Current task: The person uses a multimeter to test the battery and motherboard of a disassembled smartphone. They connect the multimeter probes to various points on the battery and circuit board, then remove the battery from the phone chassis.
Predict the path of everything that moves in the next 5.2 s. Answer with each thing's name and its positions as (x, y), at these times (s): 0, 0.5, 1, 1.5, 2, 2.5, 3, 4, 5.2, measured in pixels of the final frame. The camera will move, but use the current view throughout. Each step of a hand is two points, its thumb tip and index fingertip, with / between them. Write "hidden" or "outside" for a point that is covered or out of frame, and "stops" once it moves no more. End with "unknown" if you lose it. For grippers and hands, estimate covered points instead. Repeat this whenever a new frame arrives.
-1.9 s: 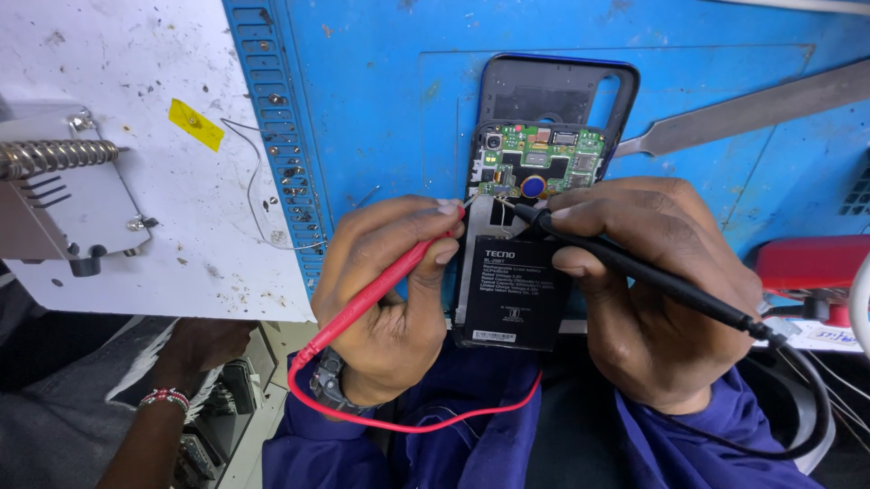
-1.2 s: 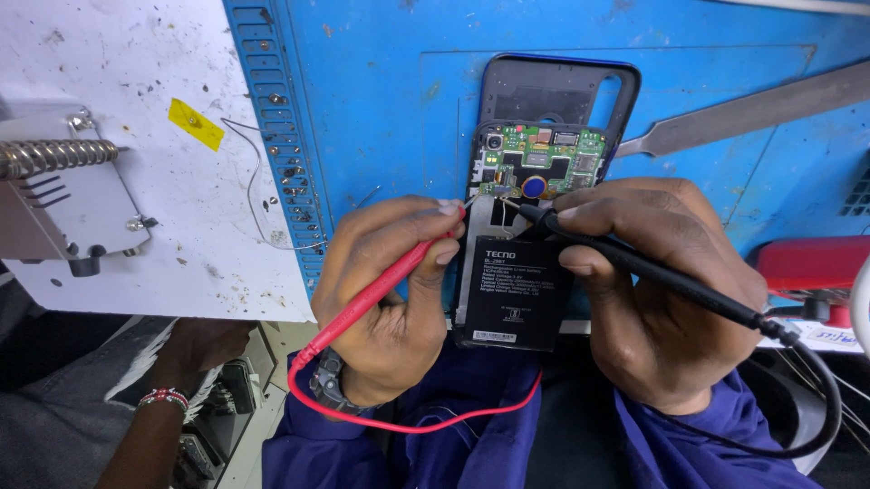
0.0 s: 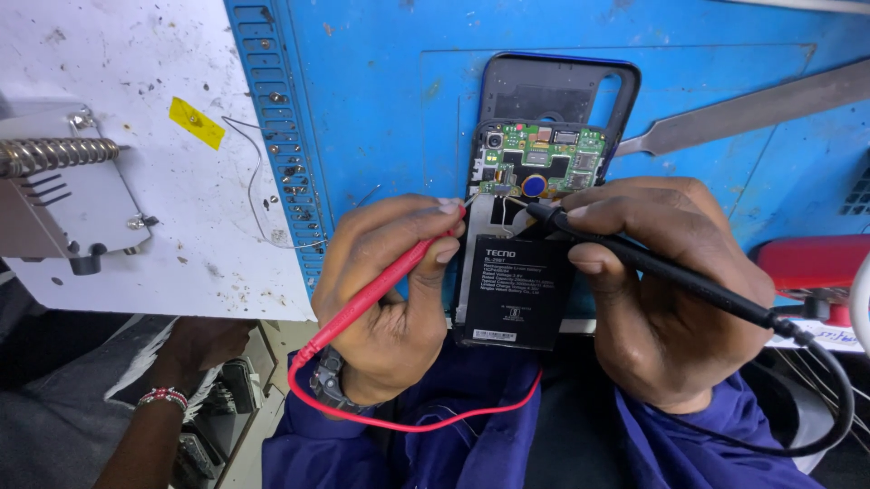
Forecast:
red multimeter probe: (379, 285) (380, 285) (380, 285) (380, 285) (379, 286) (377, 286) (387, 312) (391, 307) (396, 304)
black multimeter probe: (655, 268) (655, 268) (645, 268) (644, 269) (642, 269) (644, 269) (680, 266) (651, 274) (647, 274)
right hand: (578, 252)/(588, 215) (578, 252)/(589, 219) (572, 254)/(578, 220) (569, 253)/(576, 221) (567, 254)/(573, 219) (563, 252)/(572, 222) (613, 248)/(617, 215) (582, 249)/(588, 215) (582, 244)/(586, 219)

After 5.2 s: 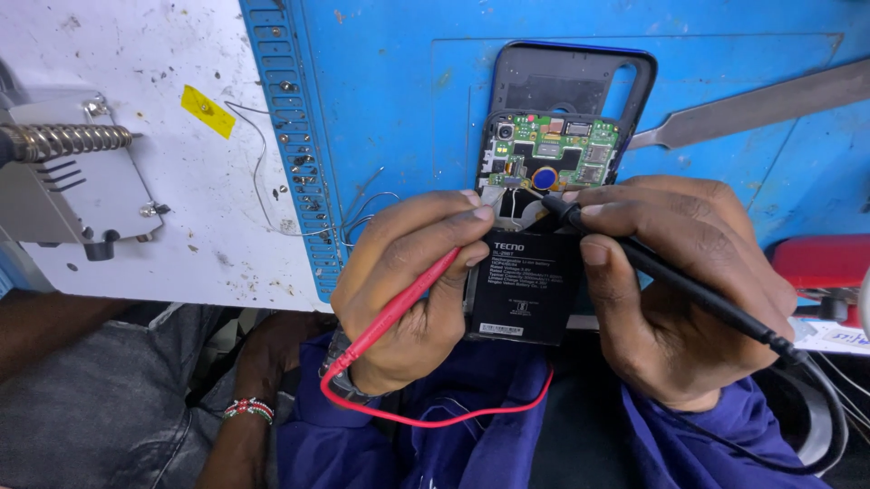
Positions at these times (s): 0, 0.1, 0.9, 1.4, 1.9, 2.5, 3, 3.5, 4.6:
red multimeter probe: (408, 296) (409, 295) (407, 303) (415, 298) (411, 304) (416, 298) (500, 357) (511, 352) (508, 352)
left hand: (474, 238)/(481, 221) (472, 234)/(482, 220) (473, 236)/(482, 224) (481, 238)/(487, 222) (479, 232)/(486, 225) (486, 235)/(493, 224) (532, 277)/(529, 253) (541, 267)/(540, 248) (541, 269)/(538, 245)

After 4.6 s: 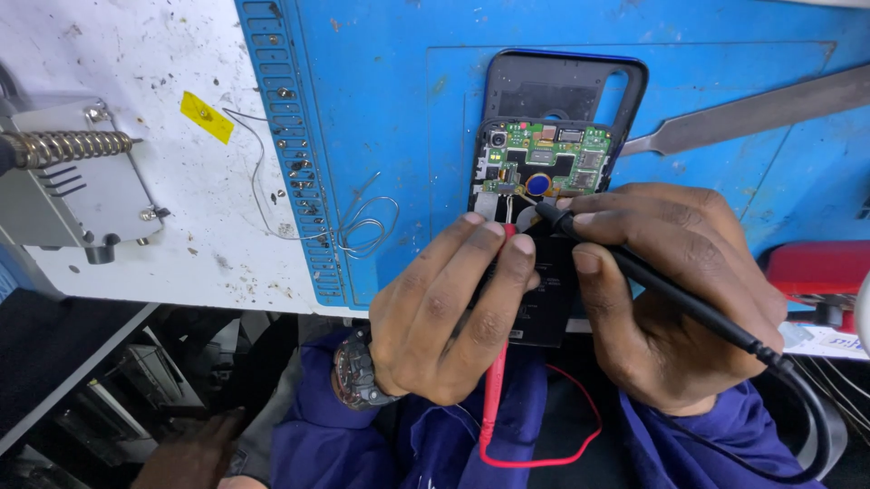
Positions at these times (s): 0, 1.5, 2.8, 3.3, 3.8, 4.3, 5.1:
red multimeter probe: (496, 353) (496, 351) (457, 344) (460, 337) stops
left hand: (531, 270)/(526, 246) (533, 270)/(524, 245) (502, 268)/(493, 241) (506, 265)/(497, 236) stops

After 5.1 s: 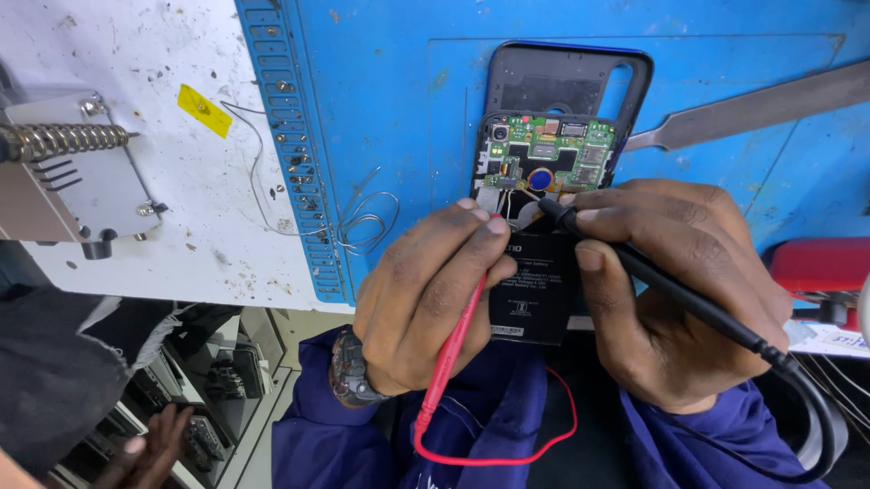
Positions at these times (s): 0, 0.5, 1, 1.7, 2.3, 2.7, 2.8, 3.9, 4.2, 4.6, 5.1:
red multimeter probe: (457, 334) (455, 333) (410, 343) (414, 326) (417, 325) (415, 325) (415, 326) (426, 317) (427, 319) (422, 361) (425, 331)
black multimeter probe: (655, 277) (658, 277) (666, 286) (677, 344) (665, 341) (678, 336) (670, 323) (652, 295) stops
left hand: (508, 256)/(500, 229) (507, 257)/(499, 230) (473, 291)/(474, 261) (482, 286)/(484, 251) (482, 281)/(484, 248) (481, 289)/(481, 251) (482, 290)/(483, 252) (488, 260)/(492, 235) (494, 264)/(498, 237) (496, 317)/(502, 291) (493, 297)/(498, 278)
right hand: (586, 245)/(596, 213) (583, 239)/(595, 212) (595, 241)/(593, 228) (612, 308)/(610, 283) (596, 307)/(593, 279) (608, 293)/(605, 274) (605, 280)/(607, 262) (593, 253)/(594, 235) stops

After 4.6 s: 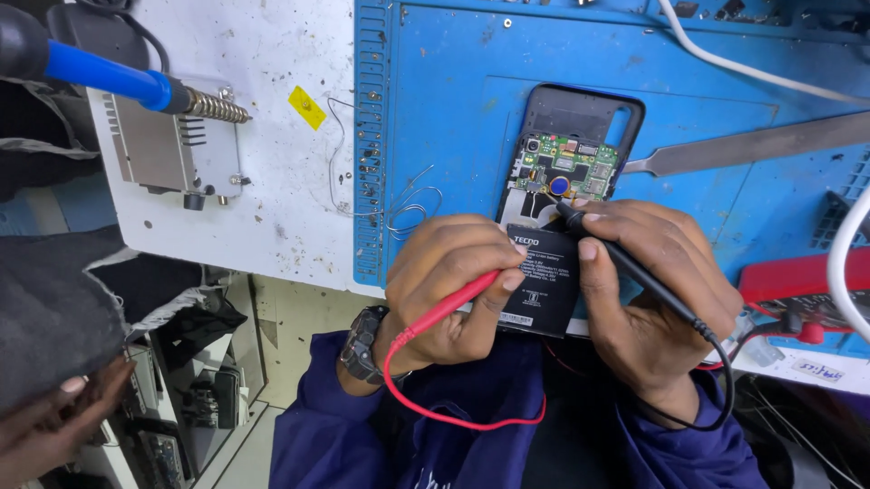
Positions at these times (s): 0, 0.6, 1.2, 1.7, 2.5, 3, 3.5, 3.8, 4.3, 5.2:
red multimeter probe: (449, 304) (452, 283) (441, 274) (448, 268) (449, 260) (451, 265) (458, 277) stops
left hand: (512, 269)/(517, 255) (512, 253)/(513, 249) (503, 242)/(507, 220) (505, 241)/(510, 222) (506, 229)/(510, 209) (511, 228)/(516, 211) (516, 229)/(524, 212) stops

